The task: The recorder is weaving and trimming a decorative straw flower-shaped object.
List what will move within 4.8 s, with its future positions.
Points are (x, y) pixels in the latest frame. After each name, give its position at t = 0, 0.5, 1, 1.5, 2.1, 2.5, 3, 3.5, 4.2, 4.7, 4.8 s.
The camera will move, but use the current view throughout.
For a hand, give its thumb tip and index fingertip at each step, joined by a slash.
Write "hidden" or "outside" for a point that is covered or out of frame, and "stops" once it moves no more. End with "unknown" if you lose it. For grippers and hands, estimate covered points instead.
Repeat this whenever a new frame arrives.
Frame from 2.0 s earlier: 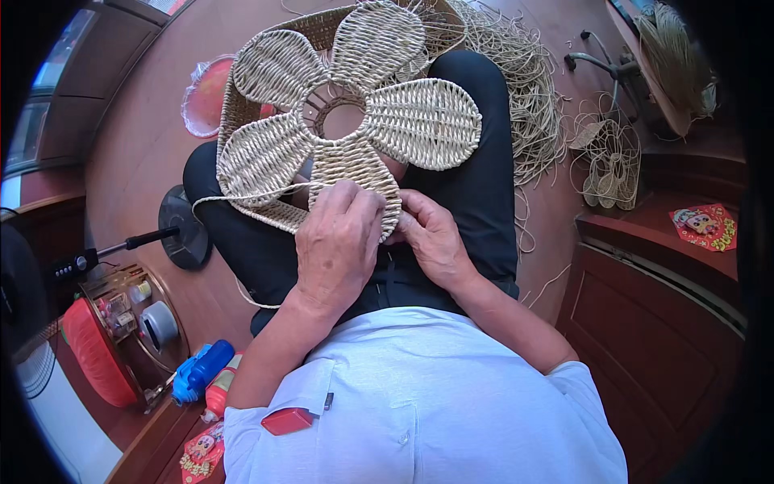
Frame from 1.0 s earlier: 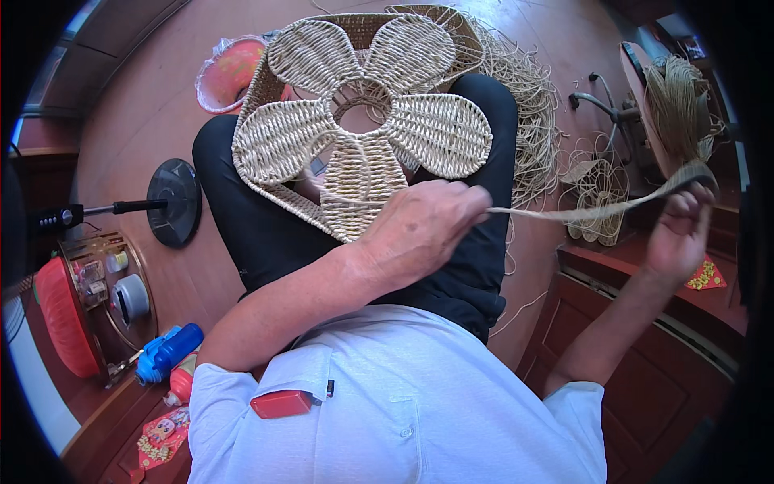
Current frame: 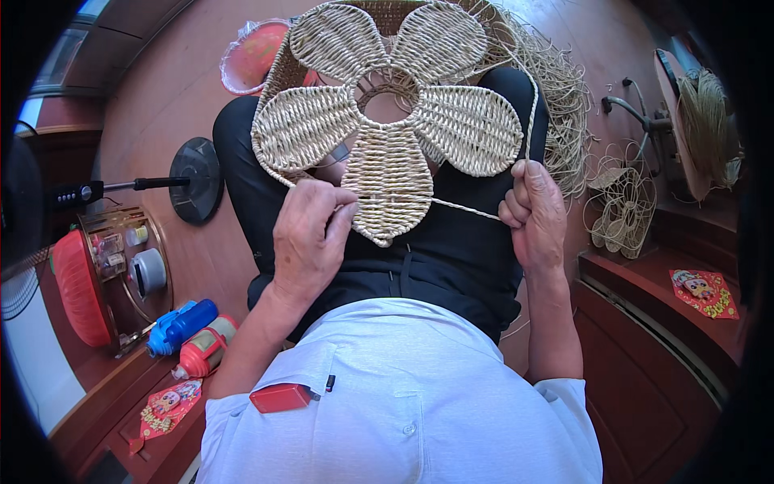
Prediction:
twisted straw cord: (498, 218) (492, 216) (496, 215) (502, 215) (457, 155) (466, 153) (470, 174) (464, 170) (465, 166) (470, 182) (467, 176)
left hand: (348, 204)/(348, 196) (353, 207)/(353, 196) (357, 212)/(362, 202) (446, 209)/(447, 196) (401, 204)/(385, 203) (387, 203)/(387, 200) (390, 216)/(398, 202) (389, 209)/(390, 202) (391, 205)/(390, 196) (404, 205)/(401, 196) (403, 201)/(402, 191)
right hand: (537, 164)/(517, 173) (539, 163)/(517, 170) (543, 165)/(521, 171) (573, 167)/(542, 171) (415, 199)/(424, 181) (407, 197)/(413, 180) (407, 192)/(416, 175) (405, 192)/(411, 174) (407, 198)/(407, 163) (410, 201)/(415, 161) (414, 199)/(412, 166)

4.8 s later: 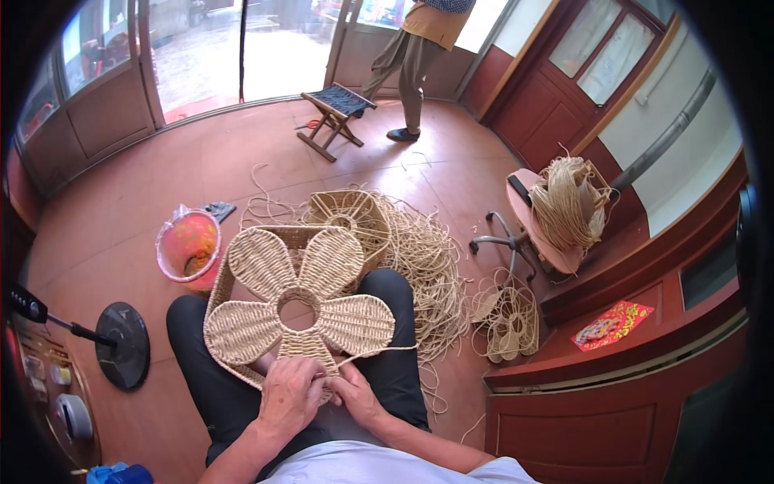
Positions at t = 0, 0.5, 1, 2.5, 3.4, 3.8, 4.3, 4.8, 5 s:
twisted straw cord: (363, 355) (345, 370) (346, 373) (360, 370) (362, 375) (342, 375) (279, 377) (273, 368) (273, 361)
left hand: (321, 381)/(319, 374) (259, 377)/(260, 373) (297, 387)/(297, 382) (308, 387)/(305, 384) (306, 383)/(297, 378) (250, 375)/(246, 384) (235, 372)/(232, 375) (250, 360)/(250, 366) (264, 369)/(263, 367)
right hand: (327, 378)/(321, 354) (327, 381)/(313, 377) (326, 380)/(313, 378) (324, 383)/(310, 375) (326, 382)/(317, 372) (326, 393)/(325, 387) (313, 393)/(305, 382) (304, 399)/(296, 382) (303, 399)/(297, 383)

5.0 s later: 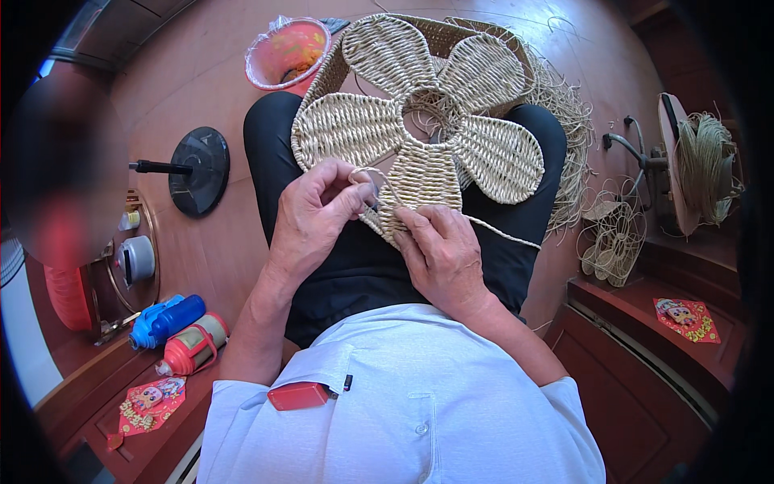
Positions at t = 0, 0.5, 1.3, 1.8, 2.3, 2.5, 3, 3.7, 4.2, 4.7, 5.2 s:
twisted straw cord: (380, 179) (374, 198) (376, 200) (383, 203) (387, 208) (384, 206) (385, 206) (378, 205) (374, 206) stops
left hand: (366, 186)/(364, 185) (371, 208)/(371, 177) (387, 210)/(388, 175) (381, 216)/(386, 174) (386, 216)/(397, 175) (386, 213)/(400, 178) (370, 205)/(389, 165) (372, 215)/(388, 174) (369, 216)/(388, 175) (372, 216)/(390, 183) (370, 219)/(385, 169)
right hand: (403, 237)/(403, 213) (400, 237)/(404, 215) (407, 229)/(400, 208) (403, 220)/(402, 212) (400, 221)/(399, 211) (402, 220)/(400, 209) (403, 223)/(400, 211) (402, 223)/(396, 210) (398, 225)/(395, 215) stops

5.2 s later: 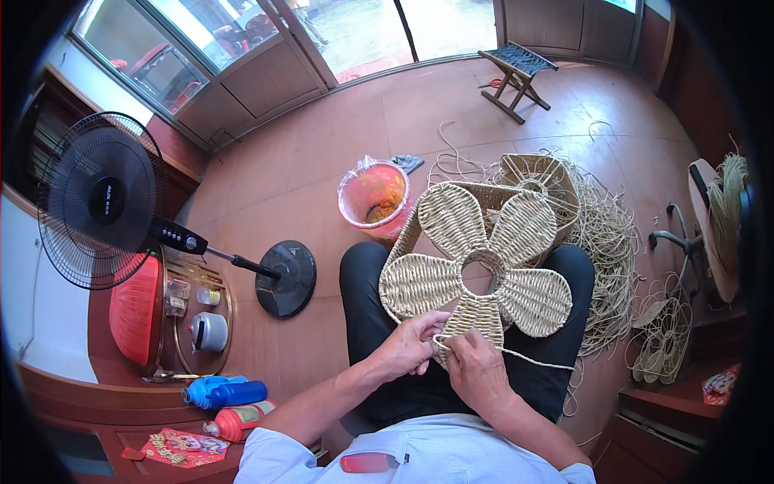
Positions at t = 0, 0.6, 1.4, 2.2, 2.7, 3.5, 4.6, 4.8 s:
twisted straw cord: (439, 344) (439, 347) (457, 349) (464, 346) (461, 345) (417, 336) (321, 326) (313, 313)
left hand: (432, 349)/(449, 309) (434, 348)/(451, 326) (430, 348)/(431, 334) (415, 328)/(410, 322) (421, 343)/(418, 332) (373, 309)/(376, 306) (214, 261)/(224, 263) (212, 240)/(216, 237)
right hand: (452, 353)/(450, 346) (453, 353)/(451, 348) (461, 362)/(466, 354) (465, 366)/(471, 360) (472, 370)/(476, 368) (468, 367)/(467, 358) (468, 367)/(469, 360) (456, 363)/(455, 347)

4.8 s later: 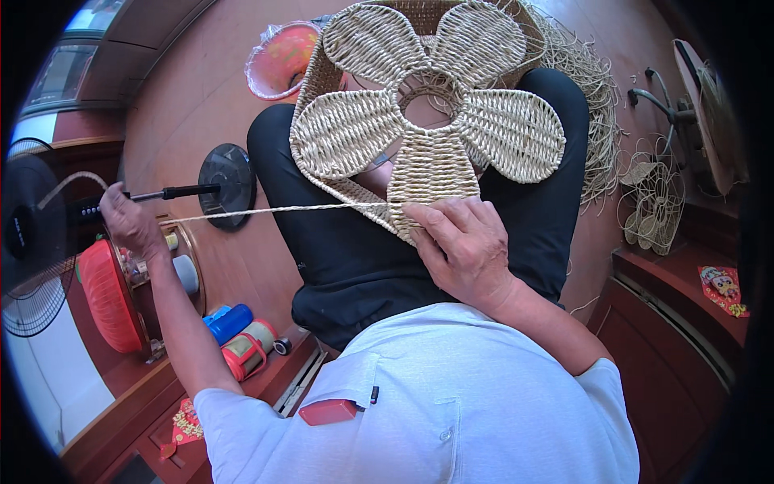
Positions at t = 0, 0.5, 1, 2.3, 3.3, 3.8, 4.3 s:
twisted straw cord: (248, 213) (239, 215) (313, 222) (293, 221) (302, 215) stops
left hand: (115, 191)/(120, 186) (106, 183)/(114, 176) (304, 259)/(311, 239) (386, 208)/(383, 201) (391, 221)/(405, 202) (398, 207)/(410, 193) (400, 204)/(412, 186)
right hand: (422, 231)/(414, 210) (430, 230)/(424, 207) (420, 220)/(394, 222) (427, 206)/(423, 184) (427, 209)/(421, 190) stops

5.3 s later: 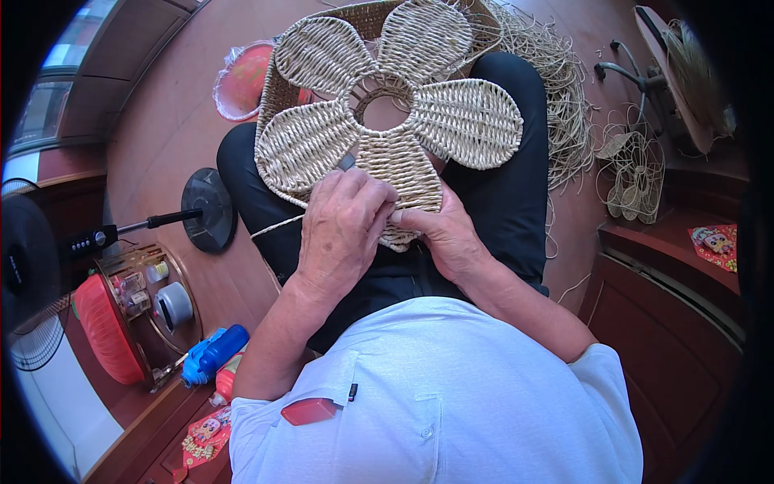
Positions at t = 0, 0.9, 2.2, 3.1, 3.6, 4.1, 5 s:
twisted straw cord: (273, 227) (281, 223) (282, 227) (496, 195) (519, 180) (504, 187) (502, 196)
left hand: (387, 207)/(386, 197) (402, 205)/(411, 193) (386, 211)/(403, 193) (336, 225)/(339, 193) (334, 204)/(333, 195) (350, 207)/(347, 186) (299, 199)/(294, 196)
right hand: (396, 215)/(398, 172) (432, 201)/(427, 169) (440, 196)/(435, 192) (587, 191)/(585, 179) (456, 198)/(468, 188) (525, 175)/(550, 177) (468, 201)/(466, 178)

